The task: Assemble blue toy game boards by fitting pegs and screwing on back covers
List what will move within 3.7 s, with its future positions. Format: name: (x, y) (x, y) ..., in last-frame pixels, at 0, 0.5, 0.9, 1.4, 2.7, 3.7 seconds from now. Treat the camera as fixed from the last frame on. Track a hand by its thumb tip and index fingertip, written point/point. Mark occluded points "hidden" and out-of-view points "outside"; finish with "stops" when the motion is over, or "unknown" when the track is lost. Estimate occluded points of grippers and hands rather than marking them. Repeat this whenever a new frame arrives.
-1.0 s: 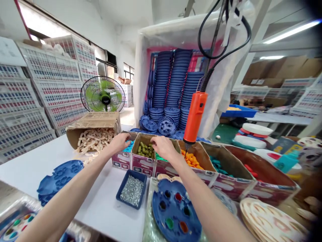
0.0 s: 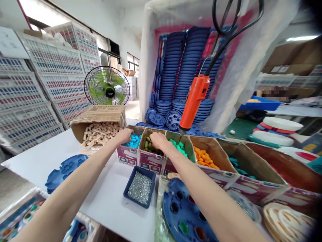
light blue peg: hidden (135, 153) (143, 202) (147, 215) (184, 192) (181, 192)
olive green peg: hidden (166, 157) (176, 206) (174, 207) (176, 205) (176, 205)
left hand: (135, 138)/(134, 135) (136, 157)/(137, 149) (145, 216)/(146, 198) (151, 229)/(151, 211) (149, 227)/(151, 211) outside/(146, 234)
right hand: (148, 145)/(149, 140) (163, 159)/(160, 154) (178, 202)/(182, 205) (177, 204)/(176, 206) (184, 195)/(182, 192) outside

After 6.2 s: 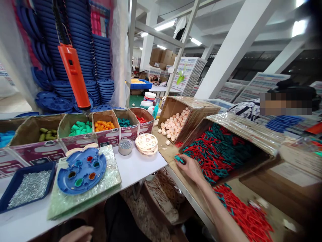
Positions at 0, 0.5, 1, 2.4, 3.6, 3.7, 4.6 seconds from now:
teal plastic rocker frame: (180, 159) (127, 217) (95, 183) (82, 184) stops
teal plastic rocker frame: (180, 160) (126, 219) outside outside (95, 165) (95, 165) (93, 166)
red plastic rocker frame: hidden hidden outside outside outside outside (58, 235)
right hand: (178, 161)/(177, 158) (130, 220)/(117, 214) (91, 190)/(94, 189) outside (86, 171)/(102, 165) (86, 172)/(100, 165) (87, 173)/(89, 164)

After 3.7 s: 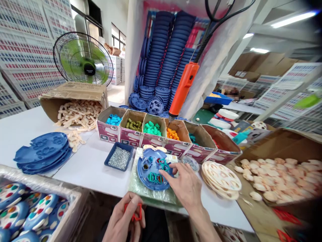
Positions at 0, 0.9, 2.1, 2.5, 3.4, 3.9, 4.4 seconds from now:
red plastic rocker frame: (134, 211) (138, 207) (147, 165) (148, 162) stops
left hand: (140, 196)/(142, 210) (142, 202)/(146, 195) (144, 212)/(149, 194) (127, 209)/(129, 199) unknown
right hand: (161, 169)/(170, 168) (161, 170)/(163, 162) (152, 161)/(143, 164) (176, 164)/(169, 161) (256, 177)/(251, 171) (238, 165)/(241, 162) (236, 170)/(235, 162)

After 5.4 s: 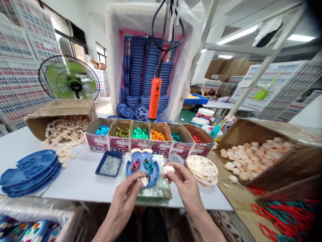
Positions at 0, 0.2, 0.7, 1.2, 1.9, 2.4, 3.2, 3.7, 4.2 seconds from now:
cream plastic knob: (169, 169) (167, 164) (154, 159) stops
cream plastic knob: (144, 181) (134, 173) (130, 181) (131, 181) (128, 156) (131, 157) (131, 156) (131, 161) (131, 161)
left hand: (142, 182)/(145, 176) (136, 175)/(135, 166) (131, 185)/(133, 177) (132, 185)/(134, 177) (128, 159)/(131, 152) (131, 159)/(137, 154) (132, 159)/(136, 155) (93, 164)/(97, 159) (34, 171)/(44, 165)
right hand: (168, 171)/(166, 166) (166, 167)/(164, 158) (154, 160)/(149, 156) (154, 161)/(149, 158) (154, 187)/(152, 173) (155, 185)/(154, 174) (156, 185)/(155, 175) (161, 193)/(155, 185) (150, 191)/(146, 179)

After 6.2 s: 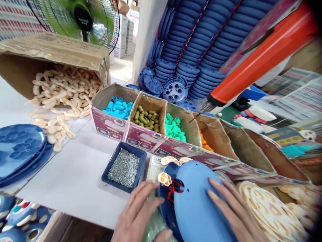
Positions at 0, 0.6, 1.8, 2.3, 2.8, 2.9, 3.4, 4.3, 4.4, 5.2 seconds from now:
blue round back cover: (204, 205) (191, 192) (187, 196) (183, 193) (179, 190) (186, 196) (188, 201) (188, 209) stops
left hand: (166, 235)/(164, 203) (157, 235)/(162, 206) unknown
right hand: outside/(209, 197) (200, 225)/(192, 184) (197, 231)/(229, 193) unknown

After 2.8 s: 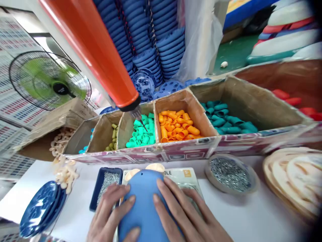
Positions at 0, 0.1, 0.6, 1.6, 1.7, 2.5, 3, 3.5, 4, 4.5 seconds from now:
blue round back cover: (146, 207) (150, 214) (151, 221) (146, 234) stops
small silver screw: hidden hidden hidden hidden hidden hidden (93, 226) (103, 219) (98, 227) (104, 214)
small silver screw: hidden hidden hidden hidden hidden hidden (221, 176) (165, 207) (134, 195) (139, 183)
left hand: (135, 217)/(135, 191) (139, 210)/(140, 182) (148, 174)/(151, 172) (134, 183)/(138, 178) (109, 187)/(119, 182) (104, 194)/(103, 195) (89, 233)/(102, 216) (96, 225)/(111, 211) (88, 239)/(105, 217) (101, 224)/(110, 216)
right hand: (165, 232)/(152, 201) (161, 241)/(151, 199) (152, 233)/(152, 187) (168, 216)/(167, 183) (199, 197)/(191, 176) (223, 172)/(219, 174) (221, 179)/(223, 175) (160, 221)/(166, 190) (130, 200)/(138, 192) (134, 189)/(141, 180)

